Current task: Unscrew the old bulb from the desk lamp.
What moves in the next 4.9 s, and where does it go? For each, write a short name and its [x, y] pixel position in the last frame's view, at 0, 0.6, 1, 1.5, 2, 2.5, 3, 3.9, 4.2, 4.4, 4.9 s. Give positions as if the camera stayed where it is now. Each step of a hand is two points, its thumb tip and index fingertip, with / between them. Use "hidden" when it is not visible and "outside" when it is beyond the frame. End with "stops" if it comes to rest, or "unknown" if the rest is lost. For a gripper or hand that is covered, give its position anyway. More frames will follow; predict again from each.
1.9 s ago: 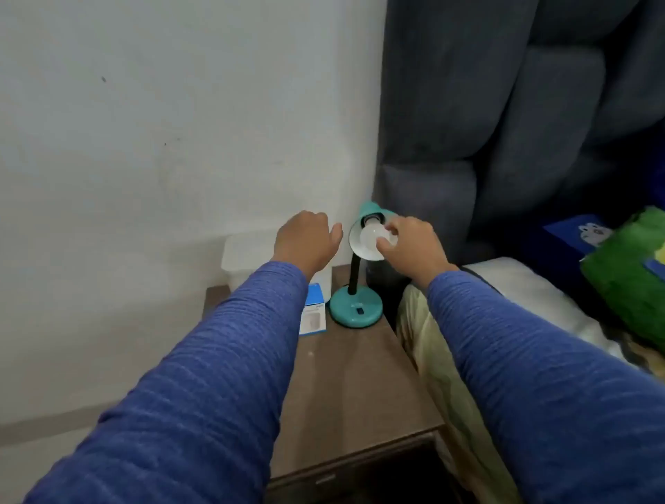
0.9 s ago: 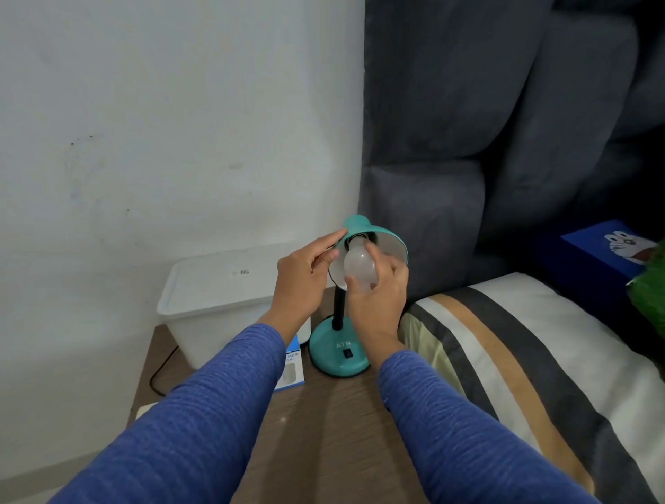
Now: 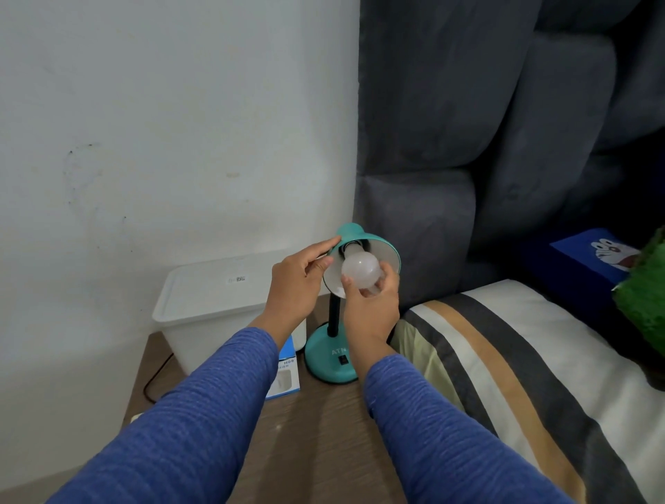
left hand: [329, 255]/[338, 233] [330, 256]/[339, 234] [331, 254]/[340, 234] [330, 253]/[339, 233] [329, 254]/[339, 234] [330, 255]/[340, 235] [330, 255]/[339, 235] [330, 255]/[340, 234] [331, 254]/[341, 233] [330, 254]/[340, 234] [328, 269]/[315, 236]
right hand: [344, 274]/[376, 259] [345, 272]/[377, 263] [339, 265]/[376, 251] [345, 265]/[376, 253] [337, 273]/[373, 254] [341, 269]/[384, 250] [340, 263]/[382, 252] [347, 266]/[373, 253] [347, 254]/[367, 247] [345, 267]/[368, 249] [355, 294]/[371, 258]

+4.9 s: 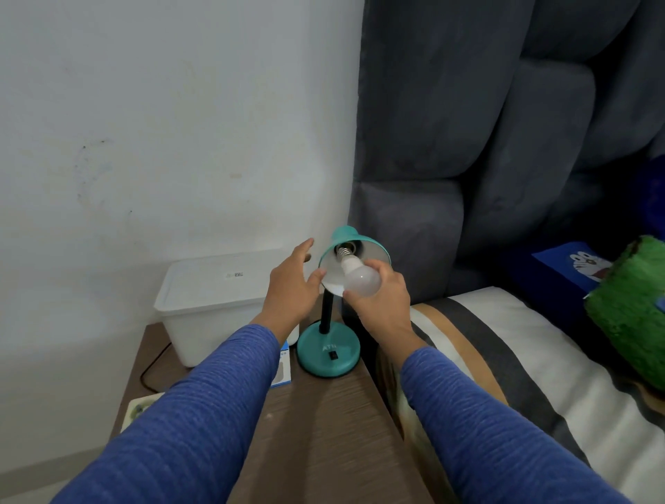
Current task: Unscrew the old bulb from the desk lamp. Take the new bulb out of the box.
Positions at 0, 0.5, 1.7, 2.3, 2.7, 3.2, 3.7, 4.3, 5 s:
white light bulb: [359, 276] [332, 329] [286, 397] stops
small blue and white carton: [284, 366] [284, 366] [284, 366] [284, 366] [268, 352] [268, 350] [269, 352] [270, 355] [269, 359]
left hand: [323, 267]/[312, 236] [240, 386]/[223, 367] [242, 423]/[217, 396] [241, 393]/[226, 370] [258, 349]/[247, 331] [257, 350]/[248, 330] [254, 352]/[248, 327] [261, 349]/[252, 302] [261, 349]/[249, 300]
right hand: [347, 291]/[363, 259] [324, 354]/[332, 313] [288, 415]/[283, 374] [284, 366]/[289, 342] [272, 351]/[277, 331] [271, 348]/[276, 332] [272, 346]/[277, 330] [268, 323]/[285, 307] [260, 349]/[268, 329]

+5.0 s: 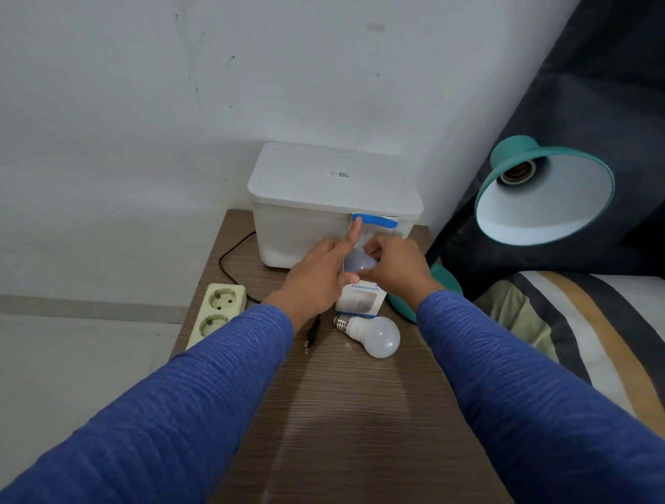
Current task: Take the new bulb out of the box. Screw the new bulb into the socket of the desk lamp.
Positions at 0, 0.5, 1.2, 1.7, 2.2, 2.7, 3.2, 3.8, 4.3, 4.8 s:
white light bulb: [359, 261] [385, 259] [413, 246] [410, 244] [557, 239] [562, 212] [547, 200] [552, 199] [546, 198] [553, 198]
left hand: [357, 272]/[356, 210] [358, 273]/[355, 210] [354, 273]/[359, 241] [345, 275]/[353, 250] [442, 165]/[448, 134] [529, 156]/[571, 133] [524, 163]/[570, 140] [527, 159]/[567, 139] stops
right hand: [352, 271]/[363, 251] [375, 267]/[381, 221] [416, 233]/[425, 215] [411, 234]/[426, 224] [534, 238]/[573, 209] [528, 207]/[580, 198] [523, 186]/[550, 202] [527, 187]/[564, 203] [518, 188]/[557, 202] [526, 187]/[561, 203]

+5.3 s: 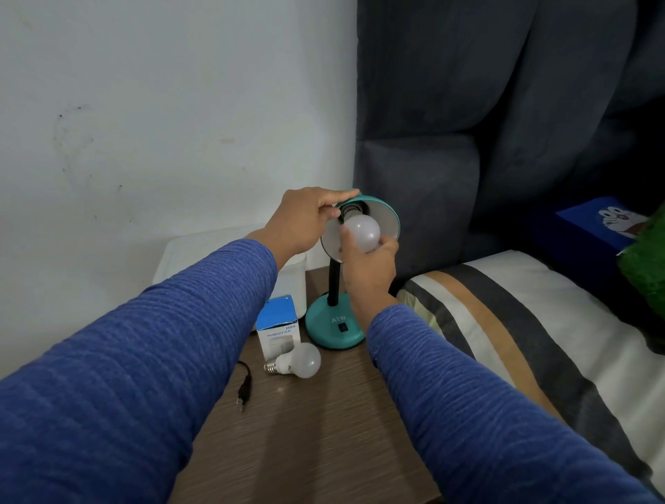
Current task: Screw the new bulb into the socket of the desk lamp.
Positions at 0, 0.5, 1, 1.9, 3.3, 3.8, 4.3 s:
right hand: [343, 228]/[375, 232] [344, 230]/[375, 230] [339, 231]/[372, 226] [342, 228]/[371, 230] [349, 224]/[373, 236] [352, 221]/[367, 238] [361, 221]/[358, 243]

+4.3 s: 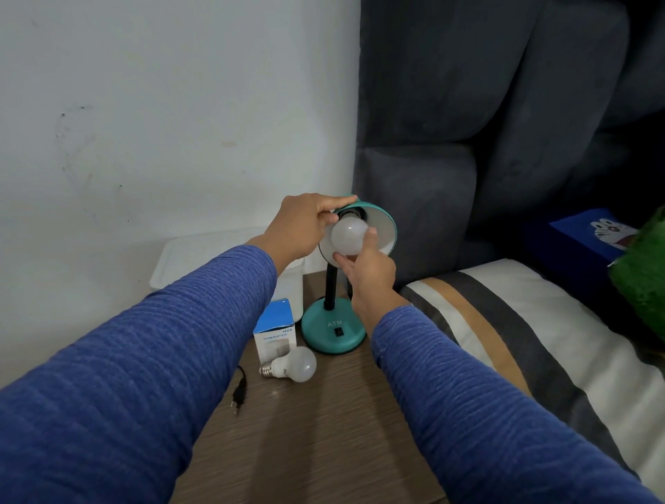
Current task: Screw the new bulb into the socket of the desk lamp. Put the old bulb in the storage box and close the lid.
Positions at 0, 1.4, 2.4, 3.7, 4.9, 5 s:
white plastic lid: [197, 254] [197, 254] [197, 254] [207, 229] [273, 489] [274, 493]
left hand: [333, 212]/[353, 194] [319, 235]/[313, 203] [162, 281]/[137, 272] [187, 248]/[147, 229] outside outside
right hand: [360, 226]/[357, 248] [349, 248]/[370, 243] [257, 274]/[277, 261] [252, 232]/[272, 222] outside/[357, 463] outside/[357, 467]

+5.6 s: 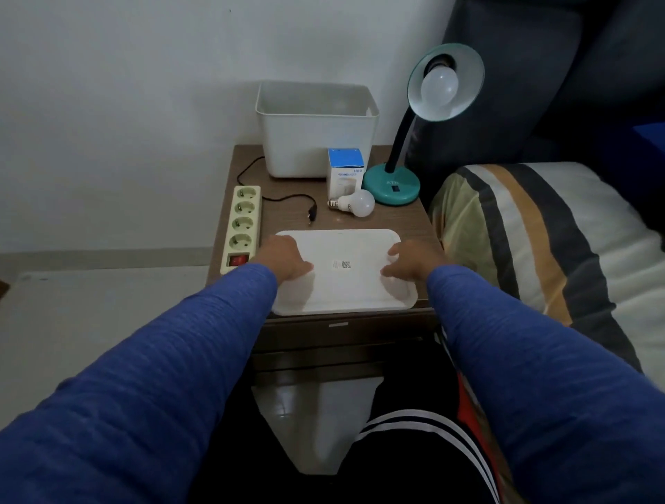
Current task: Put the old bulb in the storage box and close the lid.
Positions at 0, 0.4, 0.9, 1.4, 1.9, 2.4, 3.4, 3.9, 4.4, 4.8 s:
white light bulb: [355, 204] [355, 204] [352, 193] [333, 95] [321, 104] [324, 107] [323, 102] stops
white plastic lid: [343, 269] [343, 269] [343, 269] [343, 269] [343, 269] [343, 269] [343, 269] [343, 269] [345, 258] [325, 156]
left hand: [311, 260]/[286, 250] [305, 216]/[289, 217] [306, 212]/[289, 194] [305, 210]/[289, 193] [303, 210]/[288, 191] [303, 211]/[288, 192] [300, 221]/[286, 222] [308, 274]/[283, 246] [312, 264]/[286, 231] [291, 159]/[258, 133]
right hand: [383, 263]/[392, 250] [355, 214]/[361, 185] [346, 203]/[356, 179] [328, 103]/[343, 86] [315, 109]/[323, 94] [320, 115]/[324, 95] [343, 147]/[348, 135] [372, 266]/[384, 247] [382, 267]/[399, 247] [368, 164]/[387, 152]

